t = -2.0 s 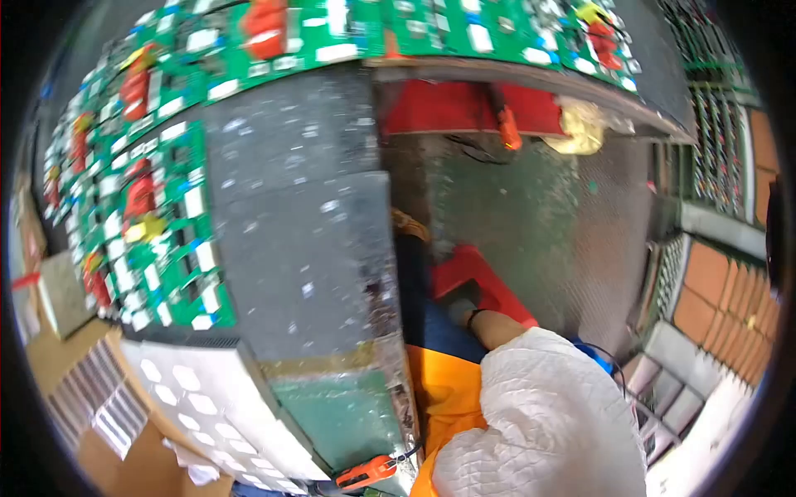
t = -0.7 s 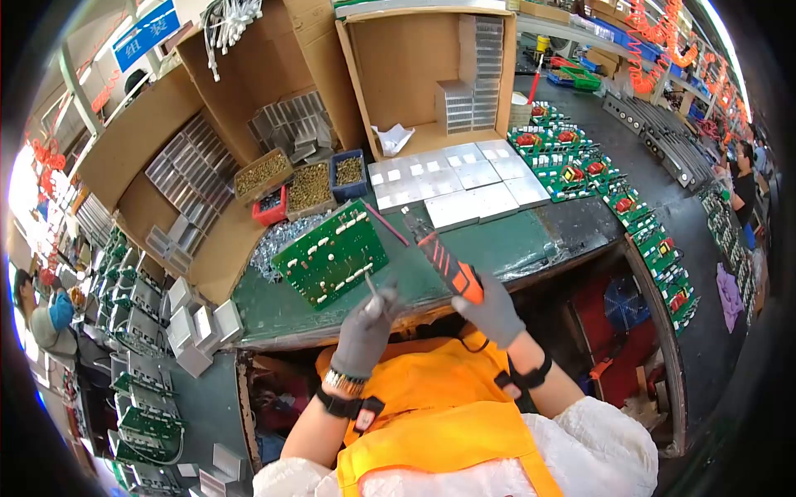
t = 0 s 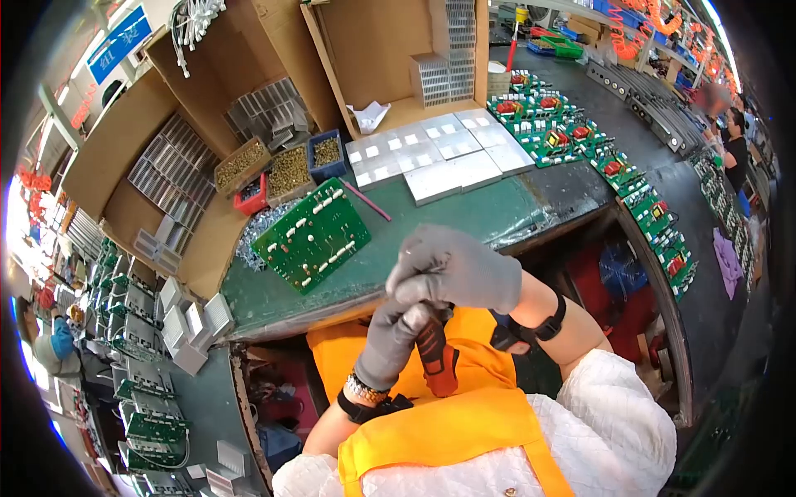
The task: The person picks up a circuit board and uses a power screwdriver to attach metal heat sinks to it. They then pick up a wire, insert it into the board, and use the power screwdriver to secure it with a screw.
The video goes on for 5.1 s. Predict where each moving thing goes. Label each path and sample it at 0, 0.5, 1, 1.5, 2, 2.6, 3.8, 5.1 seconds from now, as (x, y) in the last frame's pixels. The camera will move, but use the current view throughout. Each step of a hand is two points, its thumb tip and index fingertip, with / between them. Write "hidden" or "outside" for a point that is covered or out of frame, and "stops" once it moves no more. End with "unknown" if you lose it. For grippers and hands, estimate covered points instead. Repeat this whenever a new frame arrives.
orange and black power screwdriver: (433, 348) (442, 290) (433, 283) stops
metal screwdriver bit: (405, 233) (464, 218) (438, 200) (423, 208) (418, 220) (418, 225) (422, 214) (423, 236)
left hand: (420, 318)/(433, 300) (463, 306)/(435, 261) (454, 294)/(432, 260) (448, 289)/(431, 258) (443, 286)/(425, 258) (445, 294)/(425, 260) (446, 289)/(427, 258) (445, 287)/(431, 261)
right hand: (409, 283)/(402, 280) (474, 185)/(463, 188) (445, 179)/(445, 191) (423, 189)/(426, 194) (417, 209)/(416, 205) (418, 213)/(419, 213) (423, 202)/(424, 202) (421, 227)/(424, 224)

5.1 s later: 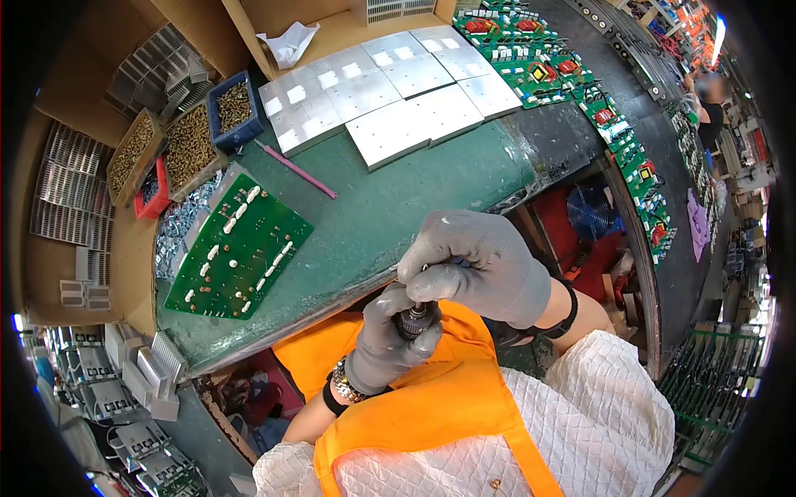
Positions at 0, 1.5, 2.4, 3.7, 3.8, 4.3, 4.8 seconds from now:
orange and black power screwdriver: (415, 321) (494, 241) (429, 257) (366, 342) (378, 341) (380, 329) (376, 329)
metal screwdriver bit: (418, 303) (480, 95) (369, 106) (225, 280) (233, 271) (266, 260) (261, 258)
left hand: (441, 331)/(417, 298) (134, 294)/(111, 246) (182, 148)/(182, 147) (151, 266)/(168, 257) (165, 278)/(175, 235) (218, 252)/(204, 186) (210, 235)/(237, 179)
right hand: (412, 287)/(415, 276) (549, 254)/(439, 283) (476, 283)/(399, 290) (405, 415)/(379, 350) (417, 415)/(388, 350) (397, 392)/(393, 345) (403, 385)/(386, 350)

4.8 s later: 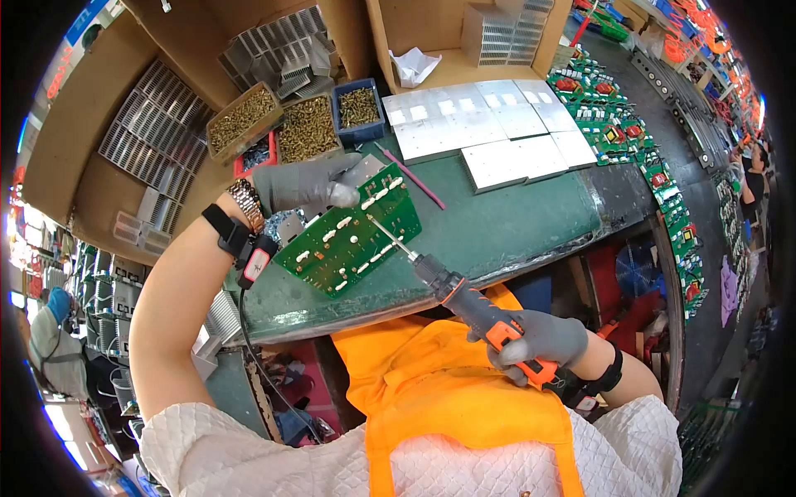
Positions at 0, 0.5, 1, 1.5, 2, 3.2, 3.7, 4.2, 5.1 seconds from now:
orange and black power screwdriver: (480, 316) (480, 312) (468, 323) (461, 324) (540, 289) (549, 309) (546, 311) (532, 295) (506, 291)
metal screwdriver bit: (392, 237) (390, 234) (383, 234) (379, 231) (470, 190) (505, 218) (503, 223) (480, 196) (424, 204)
green circuit board with heat sinks: (350, 231) (350, 229) (349, 231) (350, 230) (371, 240) (360, 245) (348, 230) stops
left hand: (362, 203)/(373, 168) (374, 193)/(382, 160) (373, 193)/(382, 159) (373, 189)/(381, 158) (403, 195)/(410, 182) (409, 203)/(404, 197) (379, 240)/(389, 221) (283, 308)/(273, 286) (349, 237)/(324, 182)
right hand: (498, 363)/(479, 338) (502, 360)/(479, 338) (484, 386)/(467, 361) (476, 388)/(462, 365) (569, 349)/(528, 322) (559, 356)/(544, 330) (555, 358)/(540, 333) (554, 319)/(520, 308) (526, 326)/(493, 308)

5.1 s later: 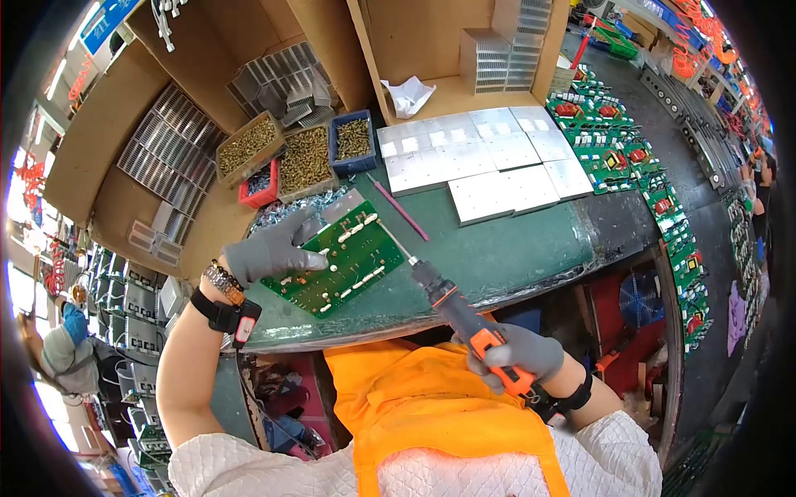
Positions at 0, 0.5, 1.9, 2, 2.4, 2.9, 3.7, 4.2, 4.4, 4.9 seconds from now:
orange and black power screwdriver: (470, 326) (469, 324) (498, 332) (495, 335) (462, 348) (438, 361) (459, 383) (461, 388) (461, 388) (465, 395)
metal screwdriver bit: (394, 240) (393, 237) (473, 220) (468, 221) (407, 262) (360, 277) (390, 311) (393, 319) (393, 318) (401, 326)
green circuit board with heat sinks: (336, 258) (340, 257) (386, 259) stops
left hand: (325, 267)/(312, 213) (324, 269)/(310, 209) (314, 224)/(316, 213) (327, 225)/(330, 218) (310, 201)/(315, 195) (321, 241)/(338, 240) (370, 289)/(370, 283) (366, 295)/(376, 294) (365, 294)/(375, 293) (380, 303)/(379, 296)
right hand: (483, 362)/(460, 340) (486, 357)/(459, 348) (530, 373)/(481, 341) (522, 378)/(478, 343) (466, 409)/(456, 358) (439, 417)/(440, 362) (465, 435)/(460, 391) (465, 442)/(463, 394) (466, 442)/(463, 395) (480, 443)/(457, 411)

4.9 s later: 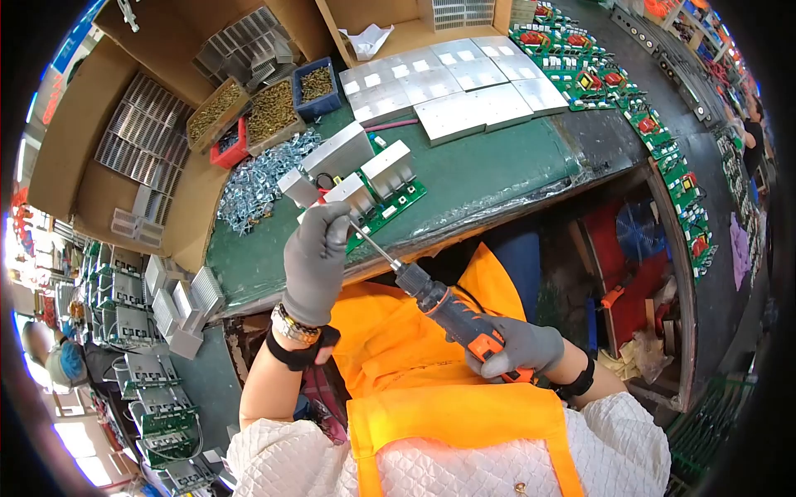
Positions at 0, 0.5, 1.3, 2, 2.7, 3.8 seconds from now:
orange and black power screwdriver: (458, 319) (455, 319) (465, 309) (448, 304) stops
metal screwdriver bit: (374, 245) (380, 249) (397, 240) (384, 236) stops
left hand: (344, 215)/(345, 211) (353, 221)/(357, 219) (350, 217)/(344, 183) (354, 222)/(346, 170) (352, 221)/(345, 170) unknown
right hand: (483, 375)/(453, 343) (462, 372)/(466, 324) (475, 361)/(468, 329) (457, 350)/(451, 322) (452, 352)/(450, 313) (453, 346)/(454, 309)

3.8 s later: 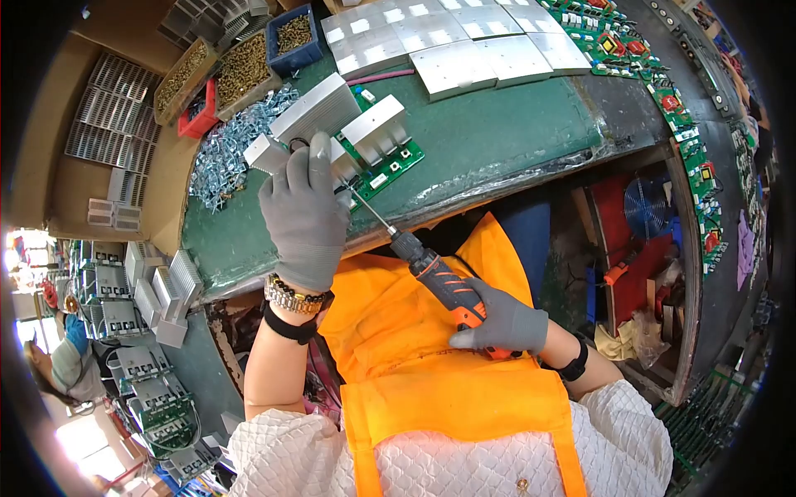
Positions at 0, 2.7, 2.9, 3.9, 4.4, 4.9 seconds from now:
orange and black power screwdriver: (446, 287) hidden hidden hidden hidden (492, 250)
green circuit board with heat sinks: hidden hidden hidden (348, 142) (350, 140) (417, 130)

